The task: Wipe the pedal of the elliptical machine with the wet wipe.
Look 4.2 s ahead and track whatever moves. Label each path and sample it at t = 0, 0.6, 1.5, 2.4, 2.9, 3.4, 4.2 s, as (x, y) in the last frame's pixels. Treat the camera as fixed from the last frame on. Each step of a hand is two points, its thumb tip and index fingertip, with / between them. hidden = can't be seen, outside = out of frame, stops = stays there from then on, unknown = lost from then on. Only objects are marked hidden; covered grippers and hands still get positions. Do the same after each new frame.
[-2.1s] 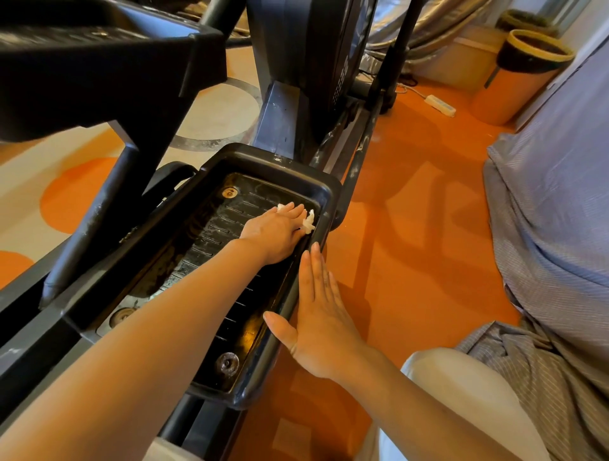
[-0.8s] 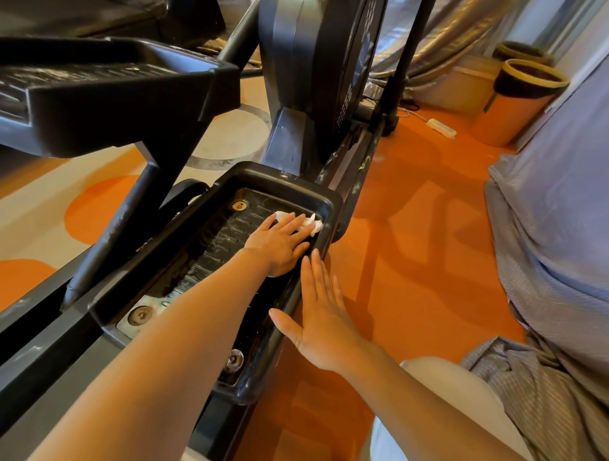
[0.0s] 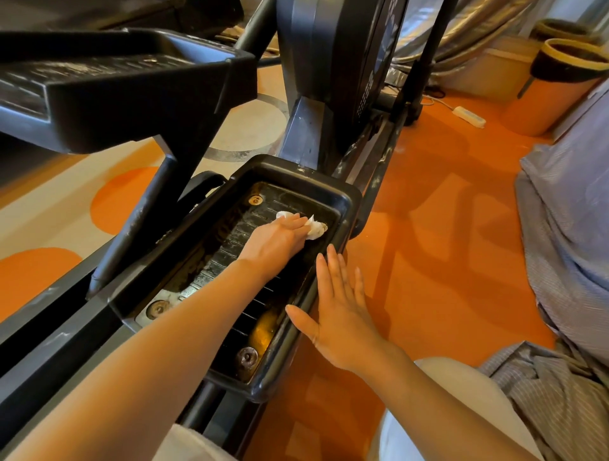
white wet wipe: (313, 227) (295, 245) (299, 335) (278, 344) (265, 361) (266, 316) (298, 291)
left hand: (297, 237)/(309, 218) (281, 265)/(288, 249) (289, 391)/(298, 339) (281, 416)/(276, 361) (288, 408)/(260, 365) (277, 356)/(249, 328) (272, 336)/(241, 310)
right hand: (288, 305)/(318, 252) (308, 278)/(314, 243) (328, 322)/(304, 282) (305, 341)/(267, 325) (291, 360)/(257, 343) (289, 337)/(260, 319) (315, 293)/(288, 278)

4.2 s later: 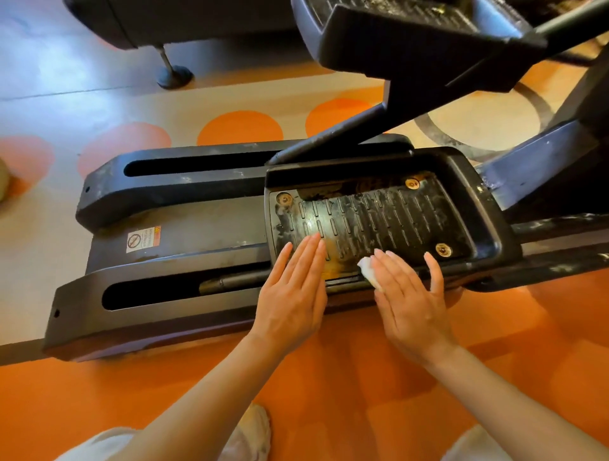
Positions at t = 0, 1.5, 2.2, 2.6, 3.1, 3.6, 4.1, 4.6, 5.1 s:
white wet wipe: (368, 271) (383, 277) (439, 266) (455, 263) (479, 239) (491, 242) (488, 222) (474, 187) (462, 167)
left hand: (322, 276)/(321, 242) (367, 260)/(355, 232) stops
right hand: (378, 284)/(372, 256) (389, 284)/(378, 258) (438, 273)/(444, 243) (445, 263)/(472, 233) (487, 237)/(496, 208) (494, 264)/(491, 227) (479, 253)/(485, 208) (452, 220)/(476, 181) (439, 200)/(462, 164)

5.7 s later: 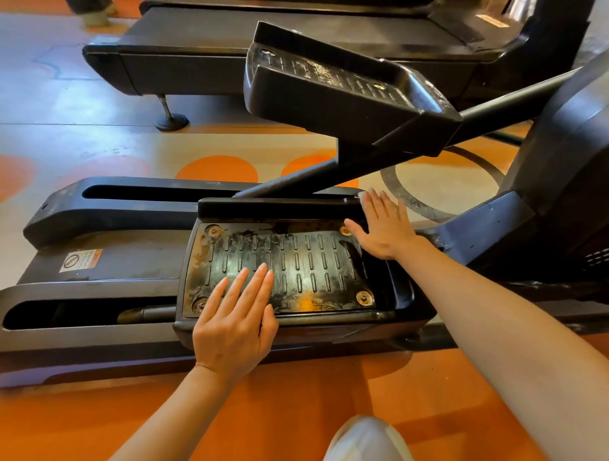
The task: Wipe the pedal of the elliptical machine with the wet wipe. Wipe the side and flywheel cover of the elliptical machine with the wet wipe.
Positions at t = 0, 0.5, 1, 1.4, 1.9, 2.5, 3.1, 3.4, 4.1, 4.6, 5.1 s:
white wet wipe: (362, 196) (290, 196) (266, 198) (210, 193) (273, 207) (348, 234) (414, 251) (463, 273) (502, 308) (505, 307) (478, 319)
left hand: (269, 300)/(269, 272) (268, 300)/(268, 273) (267, 300)/(267, 272) (267, 301)/(266, 273) (267, 299)/(266, 270) (280, 297)/(262, 271) (392, 268)/(370, 254) (454, 294)/(441, 278) (507, 313)/(485, 308) (493, 305)/(473, 306) (464, 321)/(438, 311)
right hand: (349, 219)/(365, 190) (281, 226)/(288, 193) (277, 220)/(269, 191) (235, 221)/(212, 197) (291, 209)/(266, 190) (357, 224)/(341, 220) (432, 247)/(408, 240) (481, 269)/(464, 259) (511, 303)/(499, 303) (512, 298)/(503, 301) (490, 318)/(475, 309)

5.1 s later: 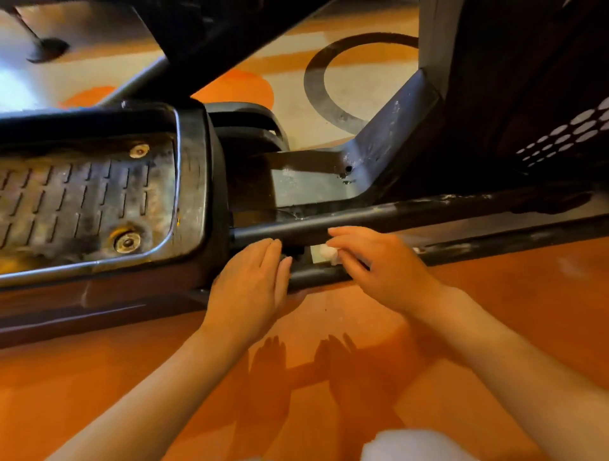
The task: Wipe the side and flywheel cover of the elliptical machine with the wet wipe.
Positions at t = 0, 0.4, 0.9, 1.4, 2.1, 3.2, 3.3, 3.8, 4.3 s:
white wet wipe: (324, 254) (313, 271) (292, 281) (316, 271) hidden hidden hidden hidden (386, 265)
left hand: (290, 260)/(277, 250) (273, 294)/(265, 264) (261, 305)/(257, 266) (259, 304)/(255, 266) (283, 288)/(275, 251) (279, 285)/(273, 258) stops
right hand: (338, 251)/(325, 242) (323, 277)/(314, 258) (298, 292)/(291, 253) (323, 280)/(320, 245) (317, 281)/(315, 245) (403, 258)/(399, 229) (430, 250)/(423, 227) (447, 247)/(440, 222) (397, 274)/(384, 232)

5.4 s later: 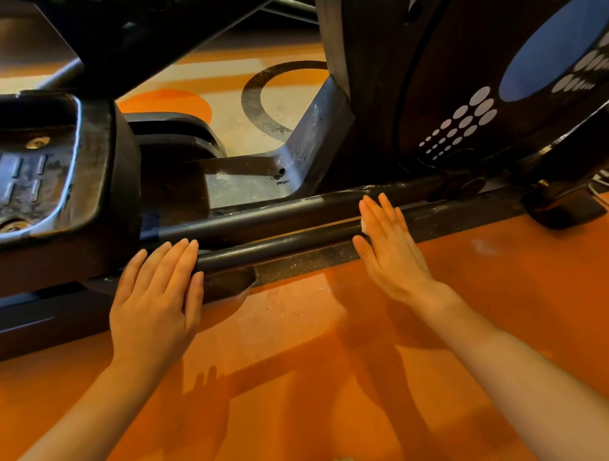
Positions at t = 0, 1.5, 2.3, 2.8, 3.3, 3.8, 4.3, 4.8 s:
white wet wipe: (364, 225) (427, 207) hidden hidden (434, 201) hidden hidden hidden
left hand: (195, 271)/(187, 241) (197, 272)/(188, 240) (370, 216)/(356, 204) (416, 204)/(397, 204) (410, 209)/(386, 202) (409, 202)/(389, 195) (407, 198)/(392, 196) (409, 195)/(392, 196)
right hand: (355, 235)/(363, 198) (412, 219)/(433, 187) (424, 230)/(394, 197) (449, 218)/(428, 192) (434, 218)/(419, 192) (441, 207)/(427, 190) (446, 204)/(427, 186) (504, 189)/(492, 177)

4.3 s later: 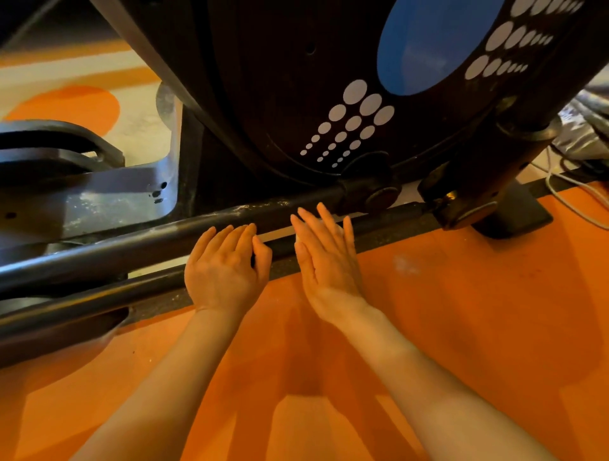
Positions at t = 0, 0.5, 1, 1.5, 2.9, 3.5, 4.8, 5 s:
white wet wipe: hidden hidden (402, 196) hidden hidden hidden (451, 217) (465, 195)
left hand: (251, 232)/(247, 226) (253, 229)/(249, 225) (252, 230)/(249, 230) (252, 228)/(249, 230) (254, 229)/(251, 232) (300, 235)/(287, 222) (408, 234)/(402, 209) (407, 231)/(401, 204)
right hand: (300, 239)/(291, 211) (389, 211)/(388, 192) (406, 206)/(416, 182) (368, 224)/(372, 194) (400, 234)/(389, 192) (398, 239)/(386, 191) (464, 247)/(456, 202) (503, 207)/(470, 183)

